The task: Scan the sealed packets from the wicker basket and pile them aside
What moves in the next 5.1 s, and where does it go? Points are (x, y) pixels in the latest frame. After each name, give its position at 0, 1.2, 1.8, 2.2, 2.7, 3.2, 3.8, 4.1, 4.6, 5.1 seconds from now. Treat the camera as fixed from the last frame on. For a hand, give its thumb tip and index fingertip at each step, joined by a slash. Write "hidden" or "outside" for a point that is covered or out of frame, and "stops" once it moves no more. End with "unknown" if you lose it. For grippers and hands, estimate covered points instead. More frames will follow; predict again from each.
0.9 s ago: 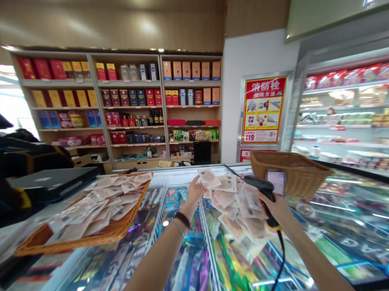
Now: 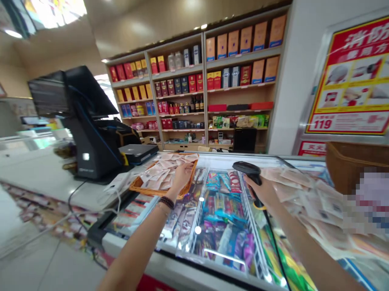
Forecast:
black handheld barcode scanner: (249, 171) (227, 178) (227, 179) (229, 179) (231, 179) (246, 184) (241, 187) (242, 185) (336, 185) outside
clear sealed snack packet: hidden hidden (180, 174) (179, 173) (182, 161) (214, 177) (212, 176) (211, 175) (236, 163) (278, 176)
left hand: (189, 171)/(192, 165) (186, 174)/(182, 174) (177, 177)/(172, 172) (174, 178)/(170, 171) (177, 168)/(176, 162) (214, 181)/(209, 178) (212, 180)/(206, 177) (211, 179)/(206, 178) (236, 166)/(231, 165) (272, 179)/(275, 170)
right hand: (243, 176)/(250, 186) (222, 184)/(229, 192) (223, 184)/(229, 192) (225, 185)/(231, 193) (226, 185)/(233, 194) (242, 190)/(250, 200) (238, 193)/(246, 203) (240, 191)/(247, 200) (324, 189)/(335, 204) (388, 211)/outside

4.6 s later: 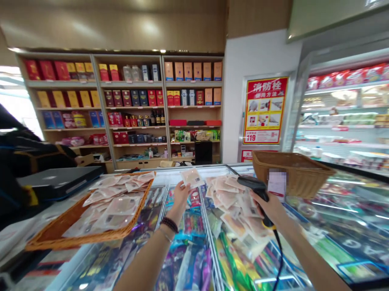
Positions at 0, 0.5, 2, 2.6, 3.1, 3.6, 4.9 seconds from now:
black handheld barcode scanner: (255, 187) (287, 197) (183, 197) (187, 195) (183, 199) (183, 199) (243, 184)
clear sealed snack packet: (191, 178) (225, 185) hidden hidden hidden hidden hidden
clear sealed snack packet: hidden hidden (126, 203) (160, 189) (162, 200) (162, 201) (218, 185)
left hand: (191, 182)/(187, 181) (220, 188)/(222, 180) (114, 205)/(114, 205) (157, 197)/(152, 190) (163, 206)/(158, 199) (163, 207)/(157, 200) (205, 192)/(205, 186)
right hand: (250, 191)/(257, 202) (279, 200)/(287, 213) (178, 205)/(184, 211) (181, 202)/(187, 210) (179, 207)/(186, 214) (179, 207)/(186, 214) (238, 190)/(245, 201)

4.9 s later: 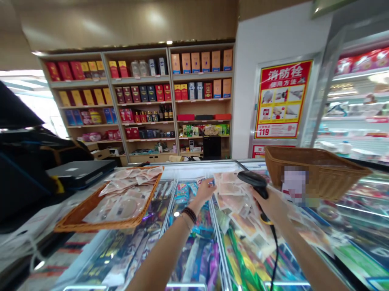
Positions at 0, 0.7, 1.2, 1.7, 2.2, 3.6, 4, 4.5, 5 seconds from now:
black handheld barcode scanner: (255, 181) (192, 183) (185, 193) (193, 188) (186, 198) (271, 180) (236, 179) (178, 191) (175, 195)
clear sealed snack packet: hidden (133, 203) (132, 188) (168, 195) (164, 192) (237, 181) hidden hidden hidden
clear sealed snack packet: hidden hidden hidden hidden hidden (133, 200) (133, 200) (133, 200) (146, 189)
left hand: (212, 188)/(213, 182) (131, 209)/(132, 196) (131, 193)/(129, 188) (171, 195)/(164, 196) (166, 195)/(163, 190) unknown
right hand: (249, 187)/(256, 199) (187, 191)/(194, 199) (182, 200)/(188, 206) (188, 195)/(194, 202) (183, 206)/(190, 213) (264, 185)/(272, 196) (231, 184)/(237, 194) (176, 198)/(181, 203) (173, 205)/(177, 206)

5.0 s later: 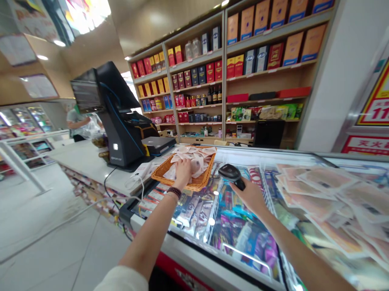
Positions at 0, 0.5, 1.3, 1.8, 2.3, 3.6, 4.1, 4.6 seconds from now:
black handheld barcode scanner: (232, 175) (253, 170) (254, 172) (254, 172) (331, 160) (241, 162) (240, 166) (238, 169)
clear sealed snack packet: (207, 163) (221, 155) (231, 169) (231, 169) hidden hidden hidden hidden
right hand: (231, 182)/(234, 185) (247, 175)/(252, 185) (247, 176)/(254, 187) (247, 177)/(254, 188) (318, 167)/(326, 180) (235, 167)/(241, 176) (234, 170)/(240, 180) (233, 174)/(239, 183)

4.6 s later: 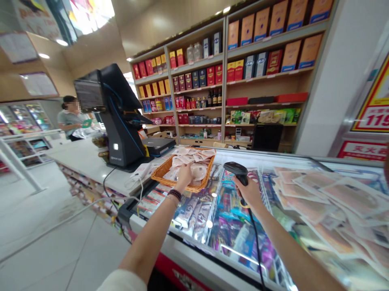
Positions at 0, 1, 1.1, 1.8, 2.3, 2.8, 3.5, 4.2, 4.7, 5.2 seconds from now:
black handheld barcode scanner: (237, 171) (265, 178) (262, 180) (262, 180) (369, 177) outside (246, 168) (234, 177) (246, 174) (250, 175)
clear sealed snack packet: (198, 171) (231, 173) (232, 175) (232, 174) (261, 166) (296, 176) hidden hidden hidden hidden
clear sealed snack packet: hidden hidden hidden hidden hidden hidden hidden (194, 171) (203, 157) (226, 171)
left hand: (192, 176)/(190, 164) (231, 175)/(225, 176) (230, 176)/(225, 176) (231, 176)/(225, 177) (259, 168)/(252, 167) (276, 179)/(279, 169) (192, 174)/(192, 168) (189, 175)/(191, 165) (198, 161)/(197, 157) (229, 177)/(222, 170)
right hand: (232, 176)/(237, 184) (260, 185)/(268, 197) (257, 187)/(266, 197) (258, 186)/(265, 196) (356, 184)/(370, 199) (376, 198)/outside (242, 175)/(249, 184) (233, 185)/(237, 191) (241, 181)/(246, 188) (245, 181)/(252, 190)

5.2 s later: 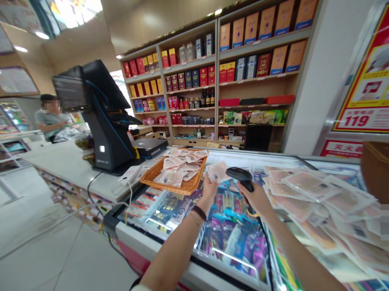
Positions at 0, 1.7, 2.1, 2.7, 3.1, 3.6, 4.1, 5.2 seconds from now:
black handheld barcode scanner: (241, 176) (366, 180) (379, 194) (260, 166) (224, 174) (228, 173) (254, 171) (243, 184)
clear sealed snack packet: (218, 172) (261, 156) hidden hidden hidden hidden hidden hidden
clear sealed snack packet: hidden hidden hidden hidden (175, 178) (197, 172) (222, 167) (222, 173)
left hand: (221, 178)/(214, 171) (260, 166)/(255, 157) unknown
right hand: (236, 182)/(243, 191) (350, 187)/(361, 203) (361, 199)/(373, 216) (253, 171)/(260, 182) (220, 179)/(226, 188) (223, 178)/(230, 186) (246, 176)/(254, 187) (241, 189)/(249, 197)

